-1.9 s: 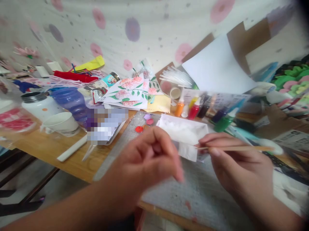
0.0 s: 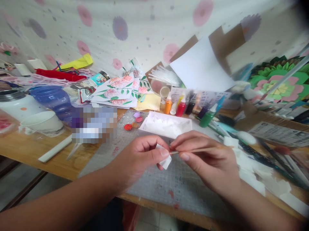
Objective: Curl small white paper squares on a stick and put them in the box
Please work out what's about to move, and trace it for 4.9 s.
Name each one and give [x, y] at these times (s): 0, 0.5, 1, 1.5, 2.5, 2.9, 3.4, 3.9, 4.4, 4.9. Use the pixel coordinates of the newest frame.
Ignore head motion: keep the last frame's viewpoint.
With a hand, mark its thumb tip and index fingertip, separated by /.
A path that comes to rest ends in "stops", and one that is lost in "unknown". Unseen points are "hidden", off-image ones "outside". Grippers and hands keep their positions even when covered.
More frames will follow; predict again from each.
thin wooden stick: [200, 150] [201, 153] [200, 152] [204, 148] [206, 120] [199, 148] [200, 146] [201, 147] [200, 146] [207, 122]
small white paper square: [165, 158] [163, 159] [163, 158] [170, 156] [162, 141] [165, 145] [168, 143] [169, 145] [169, 145] [168, 142]
left hand: [169, 152]/[169, 160] [170, 148]/[163, 160] [170, 147]/[162, 160] [160, 139]/[153, 146] [158, 142]/[155, 152] [165, 145]/[164, 155] [168, 147]/[168, 156] [169, 149]/[168, 157] [169, 147]/[167, 157] [164, 146]/[161, 155]
right hand: [178, 154]/[174, 156] [180, 157]/[177, 158] [179, 154]/[174, 155] [180, 149]/[174, 151] [192, 122]/[191, 124] [179, 150]/[174, 150] [178, 148]/[175, 150] [179, 149]/[175, 150] [180, 150]/[176, 152] [191, 123]/[188, 126]

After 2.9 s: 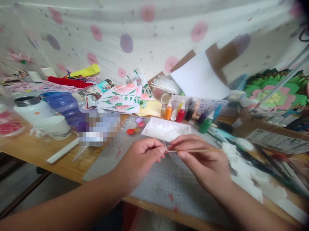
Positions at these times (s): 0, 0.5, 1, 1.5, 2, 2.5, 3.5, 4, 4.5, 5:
thin wooden stick: [196, 151] [196, 149] [197, 150] [197, 149] [205, 128] [193, 149] [198, 152] [198, 155] [206, 126] [232, 118]
small white paper square: [166, 148] [169, 147] [169, 148] [169, 148] [169, 146] [167, 149] [169, 149] [169, 147] [162, 136] hidden
left hand: [166, 148]/[165, 158] [169, 151]/[168, 159] [169, 152]/[169, 160] [169, 151]/[168, 160] [165, 150]/[162, 157] [168, 150]/[167, 159] [170, 153]/[168, 161] [171, 152]/[167, 159] [159, 139]/[156, 145] [158, 135]/[157, 127]
right hand: [178, 153]/[173, 153] [178, 151]/[174, 153] [178, 152]/[175, 153] [179, 153]/[175, 154] [190, 129]/[187, 131] [178, 152]/[174, 154] [179, 154]/[175, 156] [177, 155]/[173, 156] [192, 126]/[190, 129] [214, 116]/[212, 117]

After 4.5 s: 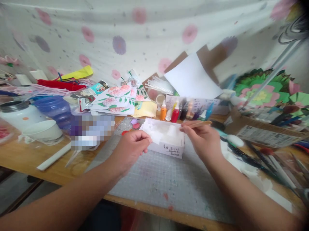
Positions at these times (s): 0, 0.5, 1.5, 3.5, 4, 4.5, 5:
thin wooden stick: [197, 125] [221, 117] [239, 169] [172, 155] [175, 150] [176, 144] [177, 145]
left hand: [152, 139]/[150, 146] [152, 136]/[152, 128] [164, 166]/[168, 157] [160, 167]/[156, 162] [156, 158]/[154, 163] [156, 155]/[154, 161] [153, 155]/[151, 162]
right hand: [184, 126]/[182, 129] [205, 115]/[203, 116] [216, 171]/[211, 168] [162, 163]/[156, 158] [162, 157]/[159, 159] [164, 150]/[161, 151] [163, 151]/[164, 155]

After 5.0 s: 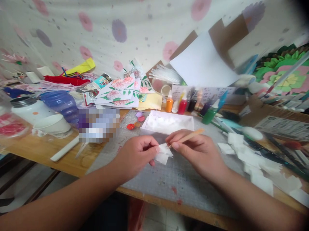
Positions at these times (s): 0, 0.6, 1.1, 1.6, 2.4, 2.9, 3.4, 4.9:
small white paper square: [162, 158] [142, 185] stops
left hand: [160, 148]/[158, 155] [157, 142]/[154, 145] [165, 144]/[166, 152] [164, 144]/[164, 153] [167, 151]/[165, 153] [166, 144]/[165, 153] [165, 142]/[166, 153] [169, 152]/[163, 153]

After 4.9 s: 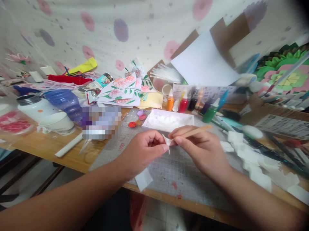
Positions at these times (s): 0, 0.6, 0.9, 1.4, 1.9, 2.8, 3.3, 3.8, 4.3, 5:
thin wooden stick: [191, 133] [192, 133] [192, 136] [193, 134] [194, 134] [194, 135] [194, 136] [193, 138] [193, 136] [200, 126]
small white paper square: [168, 142] [168, 143] [167, 143] [167, 143] [168, 145] [169, 146] [167, 146] [167, 146] [168, 145] [169, 136]
left hand: [169, 148]/[164, 149] [167, 143]/[165, 149] [167, 143]/[165, 149] [166, 145]/[164, 148] [166, 144]/[164, 149] [167, 148]/[166, 150] [167, 146]/[164, 150] [167, 144]/[164, 149] [168, 146]/[164, 149] [161, 136]/[159, 141]
right hand: [175, 138]/[173, 144] [176, 138]/[173, 142] [175, 140]/[172, 145] [176, 138]/[175, 144] [177, 139]/[174, 143] [177, 140]/[174, 144] [177, 142]/[173, 143] [176, 142]/[171, 145] [175, 142]/[171, 145] [184, 128]/[182, 132]

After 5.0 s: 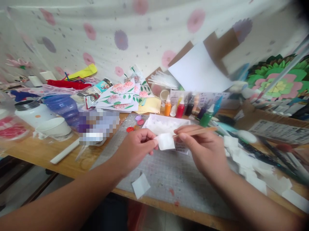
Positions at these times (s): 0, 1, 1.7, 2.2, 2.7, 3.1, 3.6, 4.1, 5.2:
thin wooden stick: [195, 132] [197, 134] [201, 137] [200, 137] [195, 143] [203, 130] [199, 133] [193, 140] [199, 128]
small white paper square: [166, 142] [167, 145] [166, 146] [167, 149] [166, 150] [170, 135] [168, 139] [168, 147] [167, 132]
left hand: [158, 141]/[157, 146] [168, 141]/[168, 144] [169, 142]/[168, 149] [168, 144]/[166, 152] [164, 138]/[158, 151] [159, 137]/[156, 142] [160, 133]/[156, 138] [169, 141]/[166, 151] [155, 129]/[153, 126]
right hand: [180, 134]/[178, 138] [181, 137]/[181, 139] [184, 142]/[184, 142] [182, 141]/[182, 142] [176, 145]/[173, 148] [186, 130]/[184, 134] [182, 136]/[182, 139] [175, 143]/[173, 146] [183, 129]/[184, 132]

